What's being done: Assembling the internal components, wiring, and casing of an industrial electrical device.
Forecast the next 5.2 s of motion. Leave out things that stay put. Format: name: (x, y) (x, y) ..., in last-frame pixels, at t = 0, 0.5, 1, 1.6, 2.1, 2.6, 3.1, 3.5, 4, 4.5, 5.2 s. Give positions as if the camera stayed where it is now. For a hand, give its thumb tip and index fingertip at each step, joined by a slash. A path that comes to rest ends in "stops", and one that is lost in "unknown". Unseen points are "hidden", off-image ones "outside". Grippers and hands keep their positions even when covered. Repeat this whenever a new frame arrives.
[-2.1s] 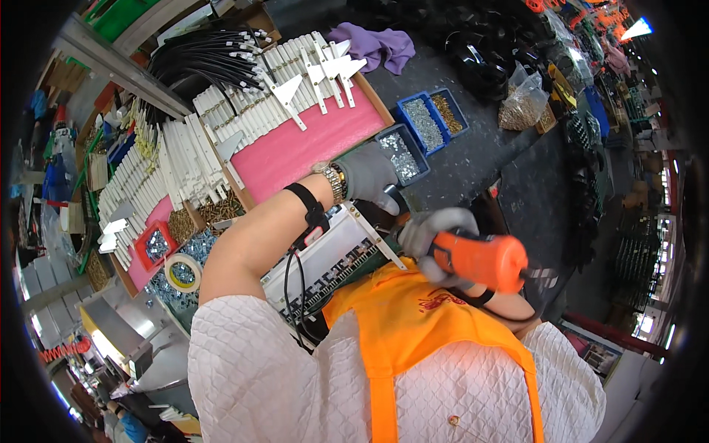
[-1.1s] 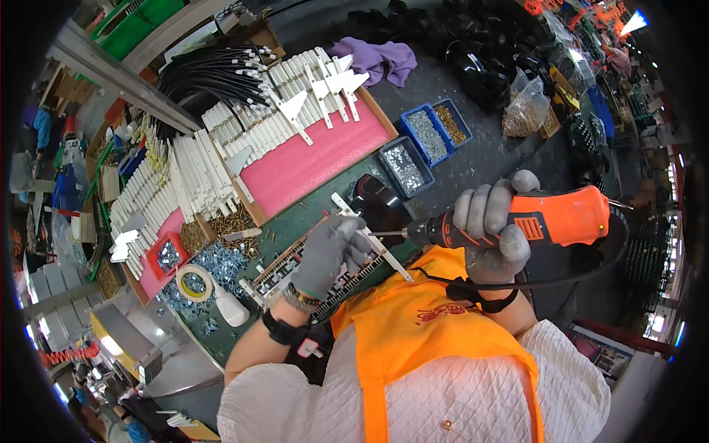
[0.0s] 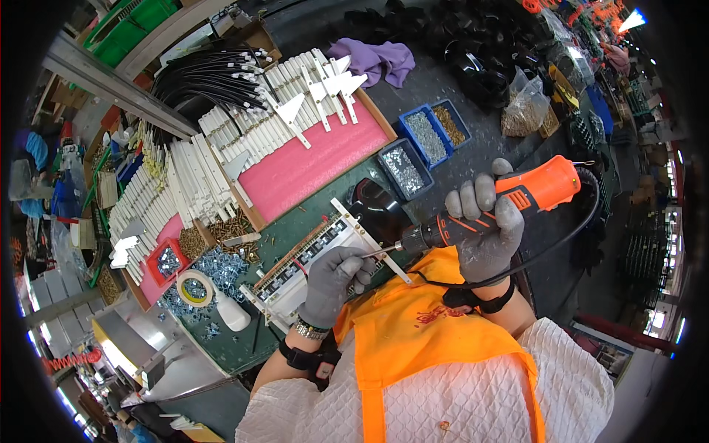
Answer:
orange electric screwdriver: (501, 205) (467, 189) (451, 195) (425, 249) (462, 226) (597, 193) (596, 158) (592, 135) (583, 130) (563, 125) (572, 127)
left hand: (357, 261)/(364, 256) (370, 197)/(374, 174) (381, 194)/(387, 185) (389, 191)/(387, 187) (385, 192)/(384, 189) (431, 149)/(428, 150) (415, 140)/(413, 138) (477, 179)/(474, 178) (484, 202)/(478, 200) (487, 206)/(477, 199) (399, 177)/(395, 178)
right hand: (508, 206)/(498, 163) (429, 196)/(442, 156) (404, 212)/(418, 157) (369, 254)/(374, 234) (402, 248)/(408, 191) (594, 196)/(600, 153) (591, 162)/(589, 130) (591, 145)/(584, 109) (582, 147)/(566, 110) (561, 128)/(546, 104) (577, 123)/(566, 106)

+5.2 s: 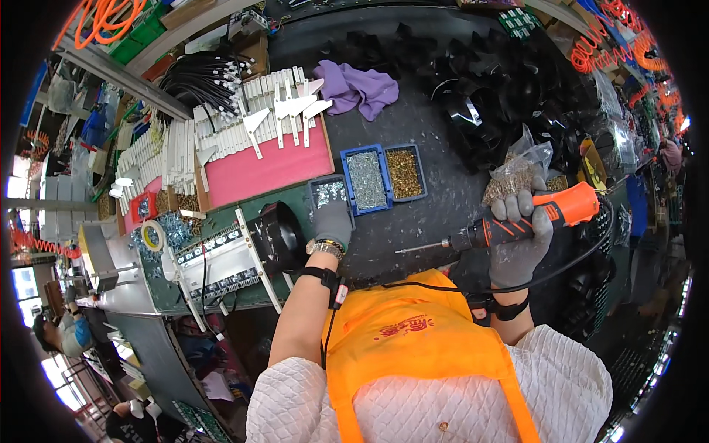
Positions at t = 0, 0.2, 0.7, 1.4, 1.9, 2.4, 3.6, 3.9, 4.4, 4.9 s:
orange electric screwdriver: (532, 218) (523, 213) (305, 250) (279, 273) (283, 285) (287, 273) (279, 263) (282, 258) stops
left hand: (342, 211)/(341, 211) (348, 219)/(350, 215) (308, 280)/(308, 271) (331, 250)/(314, 252) (325, 250)/(318, 245) (307, 271)/(306, 263) (306, 260)/(306, 252) stops
right hand: (539, 214)/(538, 185) (531, 209)/(528, 176) (284, 274)/(269, 232) (273, 290)/(249, 260) (275, 300)/(254, 274) (280, 290)/(257, 268) (270, 282)/(251, 253) (274, 279)/(255, 247) (273, 276)/(252, 248) (274, 272)/(254, 245)

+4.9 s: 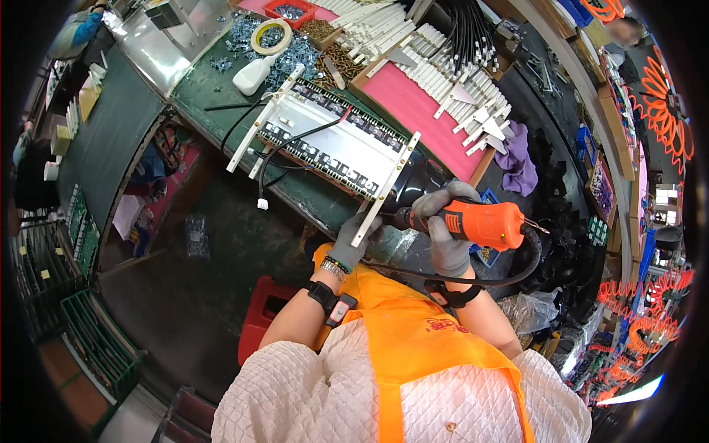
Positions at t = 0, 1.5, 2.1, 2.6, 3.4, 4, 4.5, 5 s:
left hand: (377, 220)/(380, 217) (376, 214)/(378, 208) (380, 216)/(378, 215) (377, 219)/(376, 205) (438, 245)/(441, 238) (466, 215)/(465, 211) (458, 225)/(458, 220) (368, 211)/(375, 201)

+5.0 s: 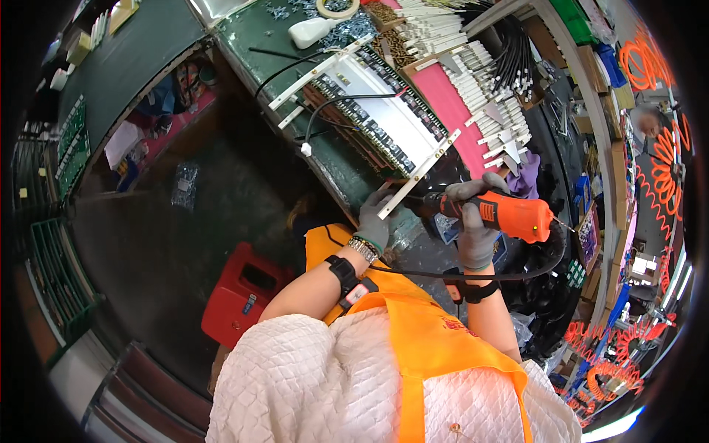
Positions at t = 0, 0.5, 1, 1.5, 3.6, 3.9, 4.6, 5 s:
orange electric screwdriver: (492, 210) (497, 201) (490, 196) (493, 202) (462, 180) (457, 193) (454, 252) (573, 352)
circuit board assembly with black fan housing: (379, 119) (379, 119) (379, 119) (379, 119) (338, 137) (340, 143) (327, 117) (398, 120)
left hand: (384, 194)/(391, 186) (392, 191)/(396, 181) (394, 191)/(396, 184) (392, 190)/(397, 183) (324, 49)/(327, 50) (323, 47)/(328, 48) (256, 42)/(265, 39) (502, 210)/(508, 201)
right hand: (468, 203)/(487, 174) (477, 193)/(492, 164) (469, 190)/(487, 164) (471, 199)/(492, 165) (449, 192)/(450, 182) (437, 202)/(441, 195) (444, 258)/(463, 237) (576, 359)/(585, 343)

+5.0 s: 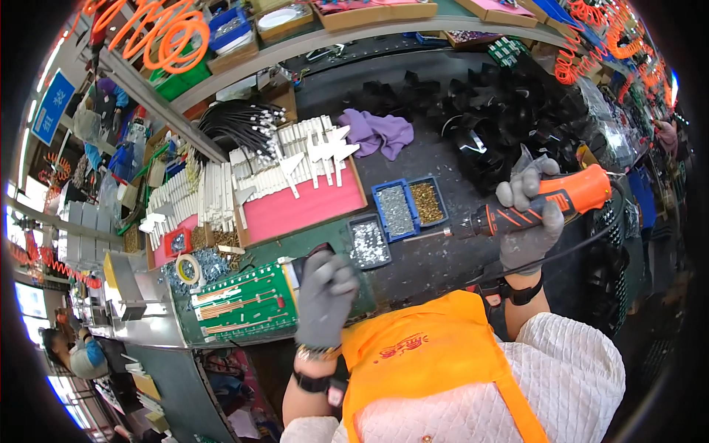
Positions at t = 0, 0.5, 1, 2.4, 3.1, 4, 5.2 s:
orange electric screwdriver: (541, 204) (569, 194) (560, 180) (340, 161) (299, 183) (300, 189) (299, 195)
left hand: (325, 269)/(320, 259) (386, 217)/(386, 214) (401, 216)/(400, 214) (339, 325)/(332, 310) (328, 316)/(327, 305) (353, 319)/(344, 305) (356, 319)/(349, 306)
right hand: (549, 209)/(544, 167) (573, 203)/(568, 169) (562, 186)/(555, 155) (338, 143)/(322, 130) (287, 171)/(280, 173) (289, 180)/(282, 183) (287, 183)/(279, 187)

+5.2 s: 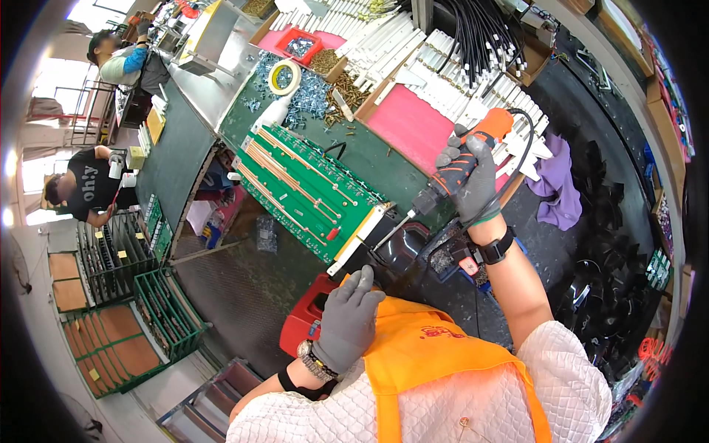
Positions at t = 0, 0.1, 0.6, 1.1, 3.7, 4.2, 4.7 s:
orange electric screwdriver: (465, 161) (465, 159) (463, 163) (459, 167) (478, 328) (471, 336) (471, 336)
circuit board assembly with black fan housing: (321, 199) (321, 199) (321, 199) (321, 199) (321, 199) (335, 195) (264, 337)
left hand: (372, 305)/(380, 295) (372, 305)/(380, 295) (360, 273)/(361, 267) (363, 259)/(360, 259) (225, 192)/(227, 178) (322, 131)/(337, 126) (375, 340)/(408, 339)
right hand: (471, 140)/(459, 127) (469, 140)/(457, 128) (466, 140)/(454, 130) (466, 147)/(455, 136) (477, 335)/(493, 320) (417, 203)/(417, 204) (318, 353)/(331, 344)

